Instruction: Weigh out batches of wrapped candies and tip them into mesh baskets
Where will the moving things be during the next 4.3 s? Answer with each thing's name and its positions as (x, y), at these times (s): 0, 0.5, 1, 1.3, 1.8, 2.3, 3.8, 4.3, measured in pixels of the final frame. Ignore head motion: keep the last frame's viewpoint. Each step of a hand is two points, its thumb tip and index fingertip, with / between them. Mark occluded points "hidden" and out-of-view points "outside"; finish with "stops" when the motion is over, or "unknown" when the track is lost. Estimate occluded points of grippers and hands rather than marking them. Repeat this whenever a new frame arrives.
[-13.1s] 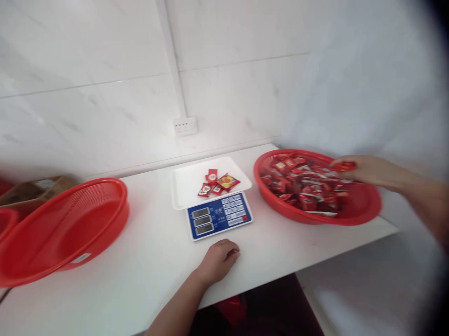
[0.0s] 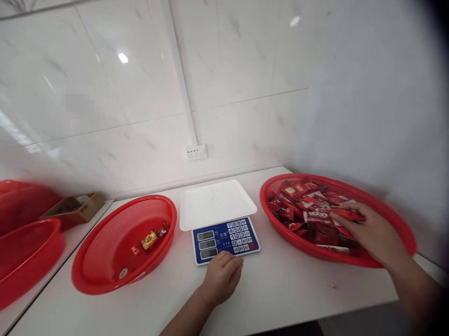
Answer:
small orange-red candy: (347, 214) (348, 203) (320, 196) (229, 198) (199, 206) stops
small red and white square candy: hidden hidden hidden (235, 211) (216, 212) stops
large flat red snack packet: hidden hidden hidden hidden hidden hidden (250, 200) (228, 204)
left hand: (240, 268)/(247, 264) (234, 261)/(238, 260) (235, 265)/(241, 264) stops
right hand: (332, 213)/(337, 210) (333, 204)/(337, 205) (306, 196)/(308, 201) (223, 204)/(223, 203) (216, 196)/(217, 193) (267, 191)/(264, 183) (256, 196)/(255, 198) (257, 198)/(252, 191)

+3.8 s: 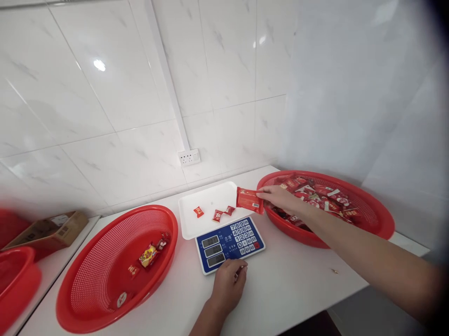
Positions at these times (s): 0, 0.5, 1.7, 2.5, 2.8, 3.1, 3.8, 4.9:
large flat red snack packet: (249, 200) (227, 207) (227, 207) (227, 207) (227, 207) (227, 207) (225, 207) (225, 210)
dark red candy packet: hidden hidden hidden hidden (287, 176) (232, 193) (222, 202) (221, 203)
red and gold wrapped candy: hidden hidden hidden hidden (280, 191) (229, 212) (196, 221) (196, 221)
right hand: (256, 195)/(255, 198) (257, 197)/(251, 191) (292, 192)/(287, 188) unknown

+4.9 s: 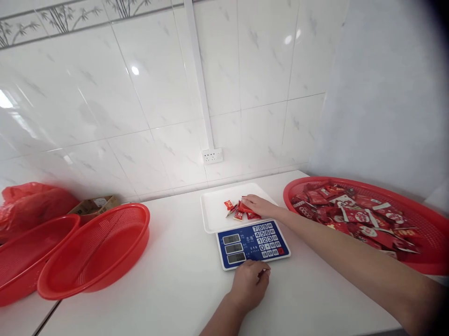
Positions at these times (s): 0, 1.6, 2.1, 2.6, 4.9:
left hand: (266, 271)/(273, 271) (269, 276)/(276, 274) (281, 291)/(284, 285) (280, 288)/(284, 286) (178, 141)/(164, 119)
right hand: (241, 199)/(239, 203) (300, 211)/(291, 204) (341, 237)/(334, 225) (339, 236)/(335, 227) unknown

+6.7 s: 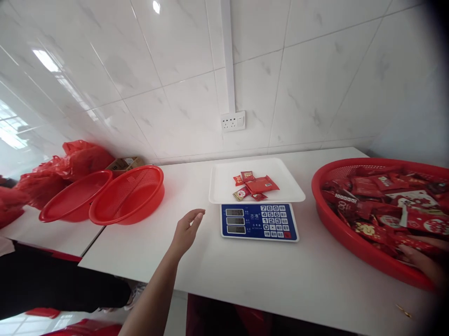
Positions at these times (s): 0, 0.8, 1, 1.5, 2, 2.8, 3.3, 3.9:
small orange-red candy: (238, 180) (238, 180) (238, 180) (238, 180) (238, 180) (239, 178) (281, 281) (278, 279)
slim red and white candy: hidden hidden hidden (285, 200) (272, 197) stops
left hand: (203, 211)/(207, 210) (218, 243)/(222, 238) (229, 253)/(234, 250) (246, 270)/(254, 267) (242, 261)/(248, 260) (239, 181)/(241, 176) (287, 284)/(281, 277) (278, 280)/(277, 273)

